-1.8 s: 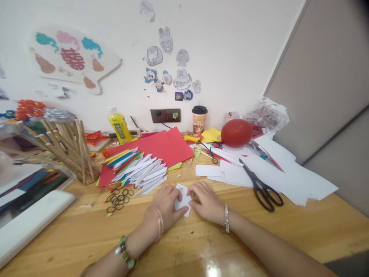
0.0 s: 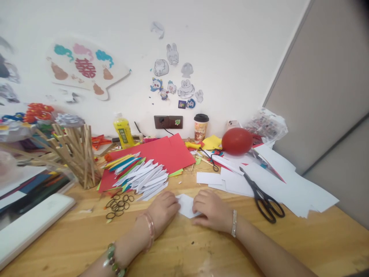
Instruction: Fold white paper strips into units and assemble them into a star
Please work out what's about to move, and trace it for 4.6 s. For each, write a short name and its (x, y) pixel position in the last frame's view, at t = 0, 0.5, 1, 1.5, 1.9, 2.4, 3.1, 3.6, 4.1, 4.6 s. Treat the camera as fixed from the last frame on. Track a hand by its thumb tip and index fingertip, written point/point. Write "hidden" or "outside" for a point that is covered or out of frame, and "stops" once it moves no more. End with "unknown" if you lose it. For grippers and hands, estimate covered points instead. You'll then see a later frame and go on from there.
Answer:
white folded paper piece: (186, 205) (186, 202) (186, 198) (185, 198) (186, 198) (185, 197) (183, 197) (184, 199) (188, 208) (184, 202)
left hand: (179, 207)/(181, 210) (178, 206)/(178, 211) (179, 204)/(180, 210) (177, 199)/(176, 205) (176, 201)/(179, 199) (176, 207)/(181, 207) (191, 231)/(187, 208) (183, 222)/(184, 208) (176, 214)/(189, 205) (174, 205)/(179, 200)
right hand: (191, 222)/(195, 214) (193, 209)/(196, 210) (197, 200)/(196, 205) (194, 198)/(196, 201) (194, 198)/(196, 200) (196, 198)/(197, 201) (195, 198)/(198, 200) (203, 194)/(193, 191) (203, 200)/(190, 197) (195, 205)/(193, 207)

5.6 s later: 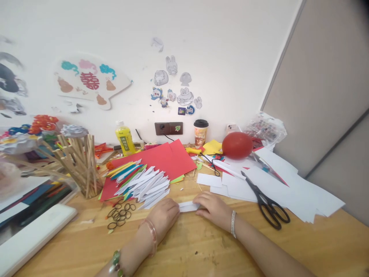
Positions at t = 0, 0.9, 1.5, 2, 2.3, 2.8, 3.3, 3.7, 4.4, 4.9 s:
right hand: (197, 212)/(193, 207) (196, 206)/(197, 208) (196, 206)/(198, 208) (199, 206)/(200, 208) (199, 206)/(201, 209) (200, 206)/(200, 210) (197, 206)/(193, 211) (195, 211)/(187, 211) (198, 214)/(192, 209) (197, 206)/(196, 210)

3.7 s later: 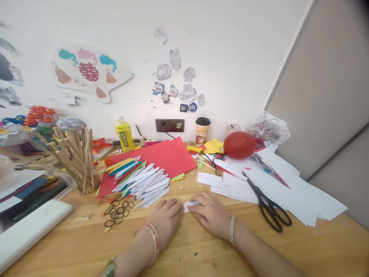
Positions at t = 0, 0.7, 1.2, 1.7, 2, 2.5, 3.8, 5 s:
white folded paper piece: (189, 206) (189, 207) (187, 209) (186, 209) (187, 212) (187, 217) (189, 210) hidden
white paper strip: (210, 179) (210, 179) (210, 179) (210, 179) (210, 179) (210, 179) (210, 179) (186, 216)
left hand: (178, 216)/(186, 212) (178, 215)/(185, 212) (180, 210)/(178, 217) (179, 209)/(180, 209) (181, 211)/(182, 212) (189, 216)/(186, 225) (177, 207)/(173, 218) (195, 247)/(194, 256)
right hand: (195, 212)/(187, 212) (198, 215)/(192, 210) (197, 206)/(196, 211) (195, 207)/(196, 207) (192, 214)/(193, 211) (191, 217)/(192, 222) (201, 204)/(198, 210) (193, 218)/(196, 223)

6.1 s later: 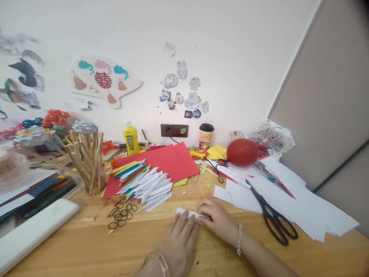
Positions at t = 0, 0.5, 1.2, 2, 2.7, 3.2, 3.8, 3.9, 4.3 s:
white paper strip: (191, 215) (193, 215) (192, 220) (195, 228) (193, 229) (196, 231) (197, 230) stops
left hand: (192, 245)/(199, 225) (188, 250)/(198, 224) (185, 219)/(185, 215) (195, 222)/(183, 229) (190, 220)/(185, 231) (190, 221)/(191, 232) (194, 230)/(189, 238) (195, 229)/(188, 237) (192, 222)/(187, 230)
right hand: (197, 218)/(198, 221) (200, 221)/(202, 221) (197, 224)/(193, 218) (191, 227)/(194, 238) (192, 228)/(195, 237) (192, 229)/(198, 235) (192, 242)/(199, 242) (192, 241)/(200, 242) (196, 236)/(198, 238)

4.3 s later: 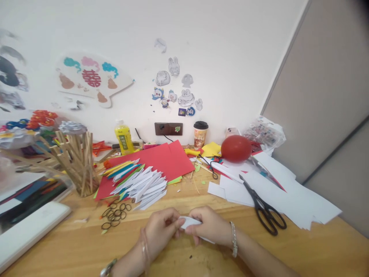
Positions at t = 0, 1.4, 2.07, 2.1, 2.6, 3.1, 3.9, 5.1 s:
white paper strip: (193, 225) (188, 228) (184, 222) (185, 222) (184, 223) (187, 212) (184, 211) (186, 218)
left hand: (185, 219)/(181, 228) (190, 224)/(192, 242) (194, 229)/(192, 238) (194, 228)/(190, 238) (188, 227)/(186, 235) (181, 216)/(186, 209) (175, 215)/(181, 206) (177, 216)/(184, 210)
right hand: (189, 232)/(191, 235) (187, 225)/(192, 229) (186, 221)/(184, 219) (188, 217)/(186, 217) (187, 222)/(183, 210) (185, 219)/(185, 209) (186, 226)/(183, 207) (191, 216)/(185, 215)

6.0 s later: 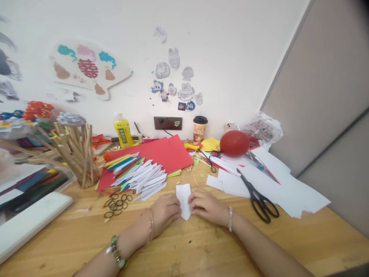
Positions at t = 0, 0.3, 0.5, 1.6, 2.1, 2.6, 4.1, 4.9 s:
white paper strip: (184, 201) (183, 199) (184, 200) (185, 199) (184, 200) (191, 212) (186, 213) (184, 211)
left hand: (182, 212)/(183, 216) (183, 209)/(183, 211) (182, 208)/(183, 212) (182, 209)/(181, 204) (168, 195)/(177, 193) (179, 220)/(189, 223) (186, 218)/(184, 225) (186, 218)/(183, 222)
right hand: (190, 212)/(191, 215) (188, 210)/(189, 209) (189, 208)/(189, 209) (196, 201)/(193, 200) (192, 216)/(190, 201) (202, 192)/(196, 191) (190, 222)/(192, 221) (188, 219)/(191, 217)

